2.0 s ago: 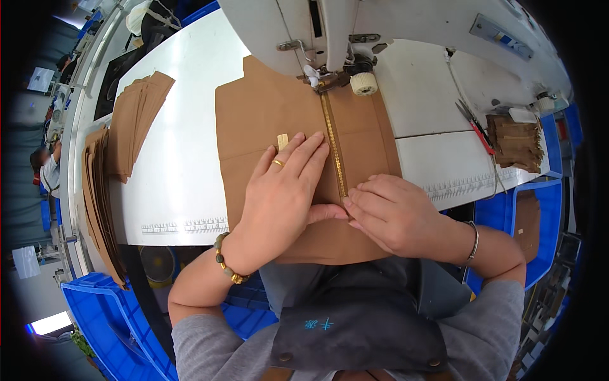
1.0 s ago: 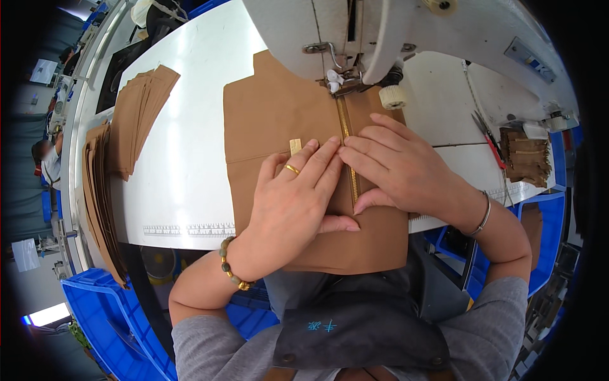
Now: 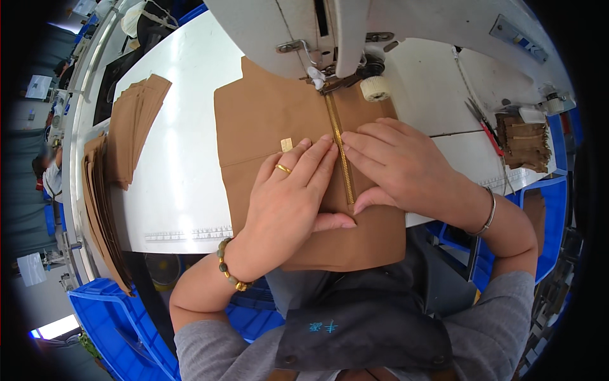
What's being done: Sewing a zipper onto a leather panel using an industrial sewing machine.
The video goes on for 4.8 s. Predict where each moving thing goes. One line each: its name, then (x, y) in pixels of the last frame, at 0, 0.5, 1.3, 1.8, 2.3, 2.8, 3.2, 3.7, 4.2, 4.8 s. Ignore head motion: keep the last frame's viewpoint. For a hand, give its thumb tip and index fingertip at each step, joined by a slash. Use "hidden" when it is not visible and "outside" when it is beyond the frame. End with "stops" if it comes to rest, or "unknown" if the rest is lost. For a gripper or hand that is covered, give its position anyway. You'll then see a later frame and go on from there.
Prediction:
brown leather panel with gold zipper: (310, 158) (308, 137) (303, 110) (304, 110) (298, 90) (296, 89) (291, 81) (287, 78) stops
left hand: (344, 224)/(331, 146) (342, 203)/(327, 124) (336, 182)/(324, 136) (342, 191)/(335, 144) (338, 164)/(329, 115) (339, 175)/(329, 126) (339, 154)/(324, 107) (336, 154)/(328, 112) (331, 144)/(324, 104) (334, 143)/(324, 101)
right hand: (364, 208)/(352, 151) (357, 187)/(346, 127) (358, 175)/(349, 139) (358, 181)/(349, 144) (352, 155)/(344, 120) (354, 159)/(344, 124) (349, 144)/(338, 109) (355, 132)/(346, 104) (349, 143)/(337, 106) (349, 141)/(337, 104)

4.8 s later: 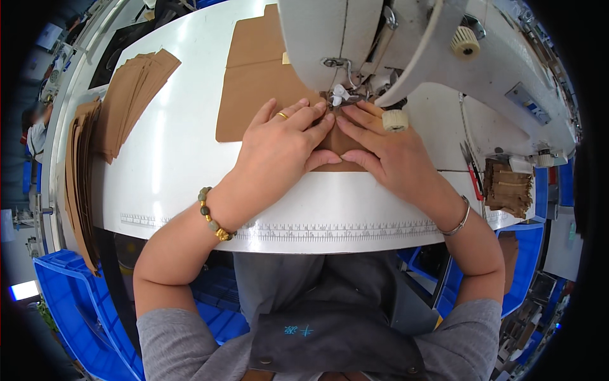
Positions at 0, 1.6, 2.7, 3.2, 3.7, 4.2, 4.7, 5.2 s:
brown leather panel with gold zipper: (301, 84) (390, 118) (430, 125) (411, 132) (366, 111) (361, 109) (361, 105) (356, 102)
left hand: (331, 158)/(330, 116) (315, 159)/(330, 137) (369, 144)/(391, 120) (311, 162)/(336, 129) (295, 152)/(310, 119) (283, 172)/(286, 149) (303, 94)/(306, 72) (320, 76)/(321, 57)

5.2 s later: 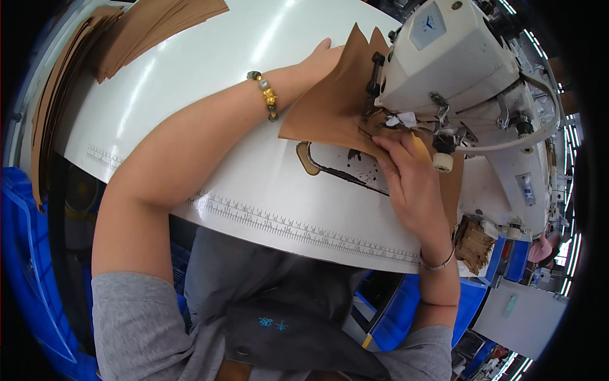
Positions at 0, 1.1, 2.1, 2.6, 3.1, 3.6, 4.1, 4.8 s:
brown leather panel with gold zipper: (381, 126) (388, 137) (402, 143) (403, 135) (414, 151) (397, 144) (397, 138) (386, 134)
left hand: (355, 88)/(361, 72) (345, 101)/(335, 84) (388, 169)/(405, 163) (391, 159)/(393, 154) (382, 173)/(396, 161) (357, 176)/(382, 159) (343, 118)/(342, 114) (335, 157)/(354, 133)
right hand: (385, 165)/(379, 140) (377, 176)/(373, 144) (424, 215)/(426, 200) (436, 163)/(432, 144) (453, 199)/(456, 189) (391, 185)/(397, 159) (403, 177)/(405, 161) (402, 194)/(411, 162)

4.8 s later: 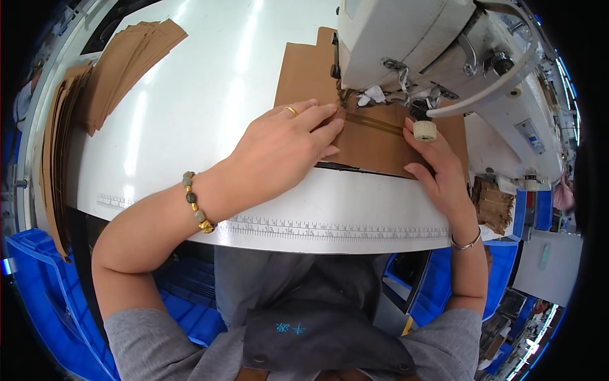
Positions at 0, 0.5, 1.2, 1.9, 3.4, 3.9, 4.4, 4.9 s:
brown leather panel with gold zipper: (371, 112) (377, 114) (372, 117) (372, 114) (393, 116) (392, 117) (393, 114) (394, 112)
left hand: (323, 149)/(336, 120) (334, 148)/(343, 121) (338, 148)/(341, 123) (334, 144)/(342, 124) (322, 146)/(339, 118) (324, 149)/(336, 122) (323, 145)/(335, 119) (326, 138)/(334, 117)
right hand: (404, 169)/(406, 134) (438, 165)/(440, 146) (563, 177)/(566, 174) (557, 181)/(557, 178) (518, 181)/(517, 167) (346, 148)/(357, 131) (344, 144)/(352, 120) (343, 143)/(352, 116)

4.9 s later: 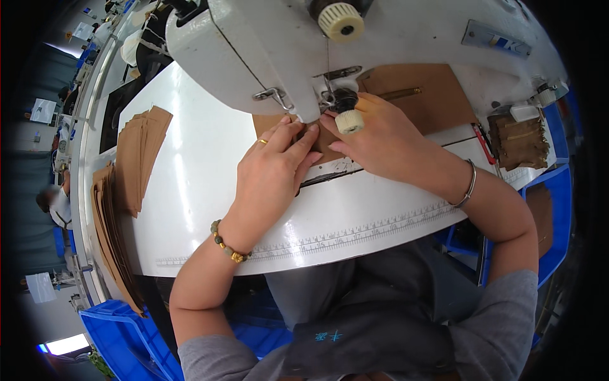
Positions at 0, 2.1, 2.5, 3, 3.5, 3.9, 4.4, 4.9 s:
brown leather panel with gold zipper: (366, 97) (364, 187) (364, 186) (364, 186) (362, 183) (365, 176) (354, 183) (355, 182)
left hand: (314, 153)/(312, 131) (326, 195)/(311, 139) (326, 190)/(307, 135) (328, 193)/(315, 136) (328, 188)/(316, 136) (304, 206)/(312, 173) (326, 260)/(324, 247) (334, 251)/(336, 241)
right hand: (333, 150)/(330, 121) (341, 176)/(337, 139) (343, 193)/(332, 135) (344, 196)/(331, 134) (345, 195)/(331, 132) (362, 282)/(341, 247) (381, 270)/(356, 237) (388, 254)/(360, 230)

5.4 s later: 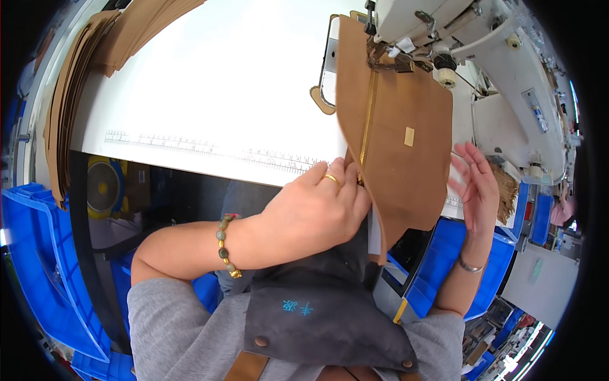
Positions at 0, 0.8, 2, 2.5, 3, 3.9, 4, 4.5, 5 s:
brown leather panel with gold zipper: (393, 133) (402, 134) (385, 137) (385, 138) (383, 138) (389, 114) (392, 107) (391, 92) (393, 95)
left hand: (342, 202)/(346, 187) (337, 203)/(345, 188) (311, 220)/(330, 196) (332, 180)/(350, 131) (334, 190)/(351, 127) (340, 165)/(361, 104) (343, 156)/(362, 95) (350, 130)/(361, 75) (336, 152)/(353, 106)
right hand: (481, 161)/(470, 142) (418, 188)/(429, 161) (358, 217)/(346, 184) (347, 222)/(349, 187) (349, 195)/(367, 135) (354, 167)/(373, 111) (355, 156)/(373, 102) (359, 130)/(374, 84) (362, 152)/(372, 113)

